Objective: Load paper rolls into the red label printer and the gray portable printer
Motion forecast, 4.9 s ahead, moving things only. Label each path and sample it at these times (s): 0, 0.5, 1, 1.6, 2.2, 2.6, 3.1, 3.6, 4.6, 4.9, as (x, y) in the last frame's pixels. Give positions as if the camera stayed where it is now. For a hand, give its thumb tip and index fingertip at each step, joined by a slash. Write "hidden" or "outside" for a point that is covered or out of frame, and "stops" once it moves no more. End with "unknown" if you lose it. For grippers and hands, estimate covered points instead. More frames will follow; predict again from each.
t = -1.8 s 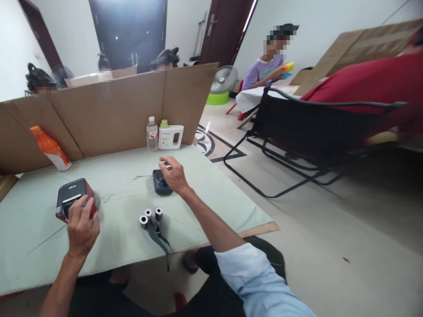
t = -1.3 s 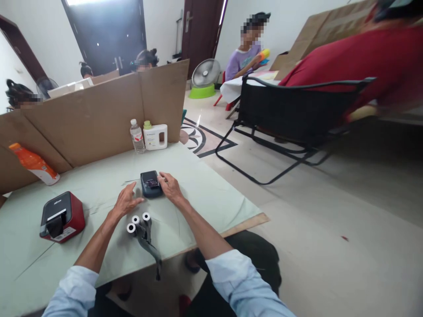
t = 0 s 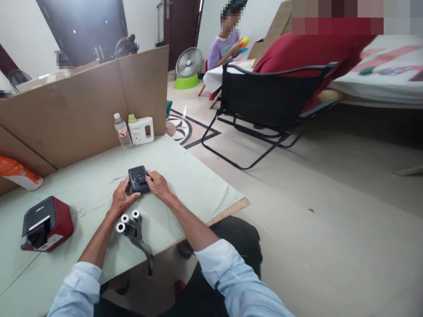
gray portable printer: (139, 180) (122, 188) (111, 197) stops
left hand: (139, 193)/(131, 176) (121, 202)/(113, 185) (112, 210)/(102, 196) (108, 205)/(104, 192) (112, 211)/(101, 195) (111, 211)/(102, 195) (112, 212)/(102, 196) (110, 213)/(107, 202) (108, 213)/(103, 204) (106, 215)/(103, 204)
right hand: (146, 176)/(143, 176) (129, 186)/(125, 186) (118, 194)/(113, 193) (118, 200)/(114, 189) (116, 201)/(110, 195) (117, 196)/(112, 196) (114, 195)/(111, 195) (116, 200)/(111, 192) (119, 209)/(113, 191) (119, 209)/(114, 191)

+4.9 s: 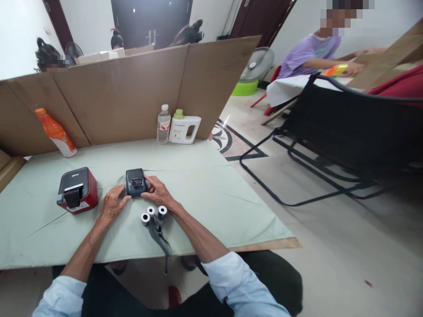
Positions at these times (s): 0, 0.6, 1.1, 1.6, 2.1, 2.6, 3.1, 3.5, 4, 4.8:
left hand: (129, 196)/(128, 185) (129, 196)/(131, 186) (129, 196)/(127, 187) (126, 183)/(130, 182) stops

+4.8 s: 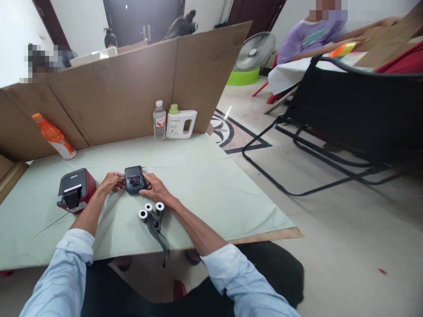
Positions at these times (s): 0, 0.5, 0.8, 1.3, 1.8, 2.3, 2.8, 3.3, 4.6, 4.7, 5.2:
small black paper roll: hidden hidden hidden hidden (134, 178) (134, 178) (133, 177) (133, 173) (172, 190) (175, 195) (164, 198)
left hand: (127, 180)/(124, 178) (126, 179)/(124, 176) (128, 181)/(126, 168) (128, 177)/(128, 166) (127, 163)/(127, 163) (126, 157)/(127, 163) (127, 183)/(133, 173) (128, 174)/(136, 172) (162, 192)/(169, 194) (162, 195)/(171, 198) (156, 199)/(158, 191)
right hand: (139, 192)/(139, 173) (139, 192)/(139, 173) (138, 192)/(139, 172) (139, 192)/(139, 172) (139, 192)/(139, 172) (139, 192)/(139, 173) (139, 191)/(139, 173) (138, 191)/(139, 173) (176, 189)/(178, 190) (181, 196)/(182, 199) (180, 215)/(177, 216)

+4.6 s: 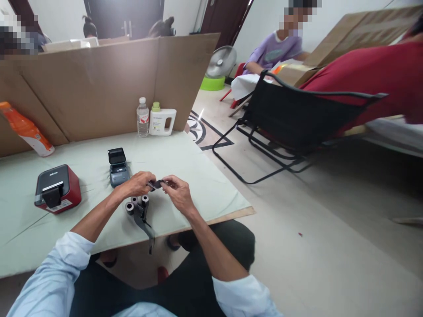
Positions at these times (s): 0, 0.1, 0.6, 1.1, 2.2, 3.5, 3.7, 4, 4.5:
small black paper roll: (156, 184) (159, 189) (149, 192) stops
white paper roll with dark tail: (135, 202) (135, 202) (135, 202) (135, 202) (134, 200) (126, 197) (125, 191) (116, 172) (117, 166)
white paper roll with dark tail: (130, 209) (130, 209) (130, 209) (126, 206) hidden hidden (118, 208) stops
left hand: (147, 186)/(153, 188) (147, 189)/(155, 191) (142, 193)/(144, 185) (129, 207)/(130, 204) (131, 202)/(138, 197) (122, 200)/(128, 196) (117, 193)/(124, 189) (110, 175)/(114, 171) (109, 171)/(113, 166)
right hand: (160, 182)/(161, 183) (164, 189)/(165, 191) (163, 207)/(160, 207) (163, 207)/(161, 204) (164, 209)/(162, 199) (132, 205)/(128, 204) (129, 201)/(126, 201) (121, 182)/(121, 184) (126, 168)/(127, 164)

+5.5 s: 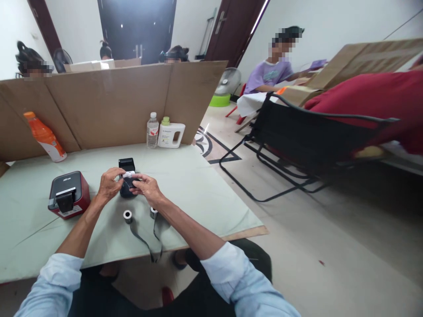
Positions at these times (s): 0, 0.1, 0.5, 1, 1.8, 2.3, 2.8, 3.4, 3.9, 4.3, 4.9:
left hand: (121, 178)/(127, 175) (121, 179)/(127, 175) (122, 179)/(127, 175) (122, 180)/(128, 175) (124, 183)/(129, 181) (124, 181)/(129, 180) (123, 182)/(129, 180) (124, 178)/(129, 175) (124, 177)/(127, 177) (123, 168)/(119, 160) (119, 182)/(126, 174)
right hand: (129, 181)/(131, 177) (129, 181)/(130, 180) (130, 183)/(130, 181) (131, 183)/(130, 182) (130, 187)/(129, 181) (130, 182)/(129, 181) (129, 185)/(130, 186) (128, 184)/(129, 184) (128, 185)/(128, 186) (127, 186)/(129, 188) (127, 187)/(129, 189)

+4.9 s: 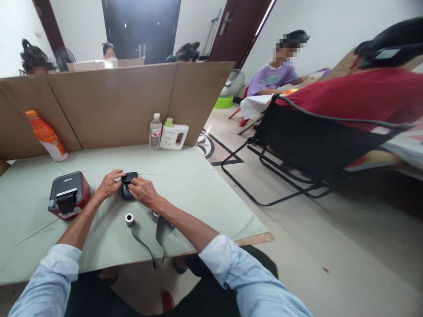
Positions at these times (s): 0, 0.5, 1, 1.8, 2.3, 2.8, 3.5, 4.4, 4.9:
gray portable printer: (129, 185) (128, 185) (128, 185) (130, 186) (131, 184) (157, 179) (161, 186) stops
left hand: (120, 183)/(127, 176) (127, 196)/(126, 180) (129, 198)/(126, 181) (128, 200)/(124, 179) (128, 197)/(125, 176) (154, 192)/(152, 170) (136, 199)/(137, 192) (56, 200)/(44, 192) (58, 204)/(60, 201)
right hand: (129, 189)/(131, 191) (130, 191)/(130, 192) (132, 190)/(129, 188) (142, 182)/(139, 180) (140, 183)/(137, 183) (166, 178)/(162, 179) (176, 185)/(171, 186) (177, 184)/(174, 180) (85, 218)/(88, 193)

